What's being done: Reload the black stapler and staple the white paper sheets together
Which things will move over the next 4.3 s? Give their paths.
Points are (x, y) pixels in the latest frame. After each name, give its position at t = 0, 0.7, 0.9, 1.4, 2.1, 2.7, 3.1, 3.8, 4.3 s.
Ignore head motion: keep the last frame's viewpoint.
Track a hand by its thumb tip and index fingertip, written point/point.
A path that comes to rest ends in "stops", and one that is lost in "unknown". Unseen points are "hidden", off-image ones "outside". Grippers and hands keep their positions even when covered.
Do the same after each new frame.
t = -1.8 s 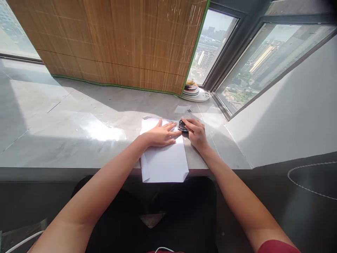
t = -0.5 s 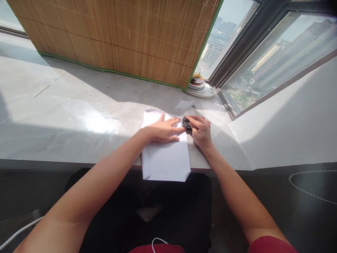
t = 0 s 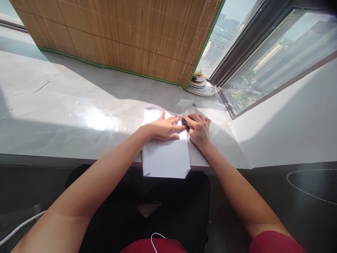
black stapler: (186, 123) (200, 119) (199, 120) (160, 120) (161, 123) (178, 121) (190, 125) stops
white paper sheets: (165, 145) (165, 145) (165, 145) (165, 145) (165, 145) (182, 139) (190, 139) (190, 139) (175, 138)
left hand: (179, 138)/(185, 131) (178, 137)/(184, 127) (178, 137)/(183, 125) (143, 91)/(143, 100) (133, 90)/(134, 101) (132, 92)/(133, 101) (133, 94)/(134, 102) (134, 95)/(134, 103) (129, 97)/(127, 104)
right hand: (190, 123)/(181, 118) (202, 122)/(203, 112) (200, 122)/(203, 115) (166, 124)/(163, 117) (199, 118)/(200, 125) (180, 130)/(178, 122) (224, 124)/(220, 130) (210, 117)/(205, 113) (180, 109)/(181, 102)

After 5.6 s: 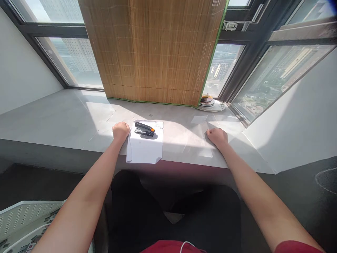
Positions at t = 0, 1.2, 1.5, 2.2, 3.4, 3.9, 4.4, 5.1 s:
black stapler: (144, 129) (143, 128) (149, 129) (180, 131) (183, 135) (183, 134) (171, 130) (183, 138)
white paper sheets: (145, 142) (145, 142) (152, 144) (181, 145) stops
left hand: (125, 125)/(126, 129) (125, 125)/(126, 129) (126, 125)/(126, 129) (133, 123)/(134, 127) (163, 123)/(168, 129) (158, 121)/(166, 127) (153, 124)/(160, 122) (156, 123)/(154, 131)
right hand: (209, 130)/(210, 137) (146, 132)/(149, 127) (154, 133)/(152, 129) (199, 123)/(198, 129) (190, 139)/(188, 133) (184, 138)/(184, 126) (175, 131)/(168, 132) (181, 140)/(182, 136)

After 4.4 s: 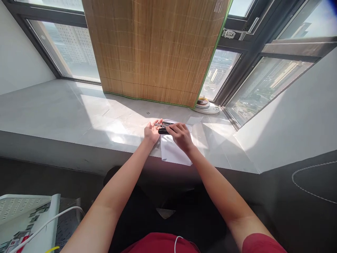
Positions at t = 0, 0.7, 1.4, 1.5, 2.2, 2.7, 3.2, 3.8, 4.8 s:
black stapler: (167, 129) (179, 136) (182, 136) (182, 136) (182, 136) (182, 136) (182, 136) (186, 125) (187, 125)
strip of staples: (148, 112) (148, 112) (148, 112) (148, 112) (148, 112) (150, 112) (165, 117) (173, 121) hidden
strip of staples: hidden hidden hidden (164, 120) (205, 121) stops
left hand: (150, 122)/(157, 120) (153, 121)/(151, 128) (150, 116)/(163, 116) (149, 116)/(160, 115) (147, 119)/(150, 119) (150, 115)/(150, 113) (168, 117)/(166, 117) (175, 122)/(174, 120) (176, 129)/(177, 123)
right hand: (172, 130)/(164, 130) (177, 138)/(178, 135) (159, 127)/(159, 132) (168, 120)/(167, 123) (208, 124)/(206, 125) (207, 128)/(205, 129) (198, 123)/(201, 128) (185, 131)/(182, 126) (186, 131)/(183, 125)

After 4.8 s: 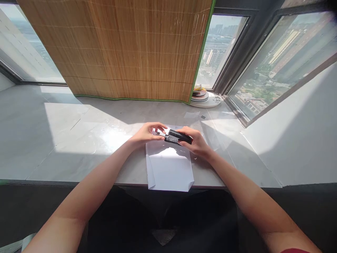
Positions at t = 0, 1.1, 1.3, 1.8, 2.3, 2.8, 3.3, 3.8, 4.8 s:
black stapler: (179, 137) (185, 130) (200, 121) (192, 129) (187, 131) (185, 132) (185, 132) (186, 132) (195, 126)
white paper sheets: (169, 159) (169, 159) (171, 157) (164, 164) (160, 164) stops
left hand: (166, 139)/(166, 130) (166, 129)/(168, 124) (159, 129)/(162, 128) (160, 131)/(164, 129) (175, 145)/(181, 138) stops
right hand: (179, 141)/(174, 134) (187, 131)/(184, 123) (200, 122)/(200, 115) (192, 131)/(189, 126) (185, 130)/(179, 125) (183, 132)/(177, 129) (183, 132)/(177, 129) (183, 132)/(178, 129) (194, 125)/(190, 121)

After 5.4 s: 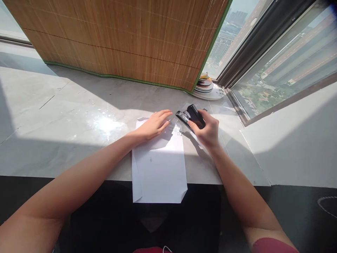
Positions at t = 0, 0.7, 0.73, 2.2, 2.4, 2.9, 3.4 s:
black stapler: (191, 117) (207, 131) stops
white paper sheets: (159, 160) (159, 160) (159, 160) (159, 160) (159, 160) (208, 148) (146, 140)
left hand: (168, 122)/(173, 115) (139, 103)/(143, 105) (137, 102)/(140, 104) (129, 98)/(127, 99) (129, 98)/(128, 99) (128, 99)/(129, 99) (105, 99)/(106, 97)
right hand: (190, 121)/(191, 114) (207, 115)/(214, 120) (206, 116)/(212, 121) (221, 126)/(226, 133) (223, 127)/(226, 133) (203, 116)/(201, 111) (151, 110)/(151, 102)

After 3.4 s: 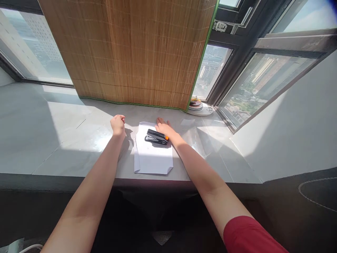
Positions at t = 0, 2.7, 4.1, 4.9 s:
black stapler: (157, 137) (157, 137) (167, 141) (170, 140)
white paper sheets: (153, 148) (138, 146) (166, 154) (168, 154)
left hand: (123, 119)/(124, 117) (113, 131)/(112, 129) (112, 132)/(115, 131) (161, 153)/(160, 143)

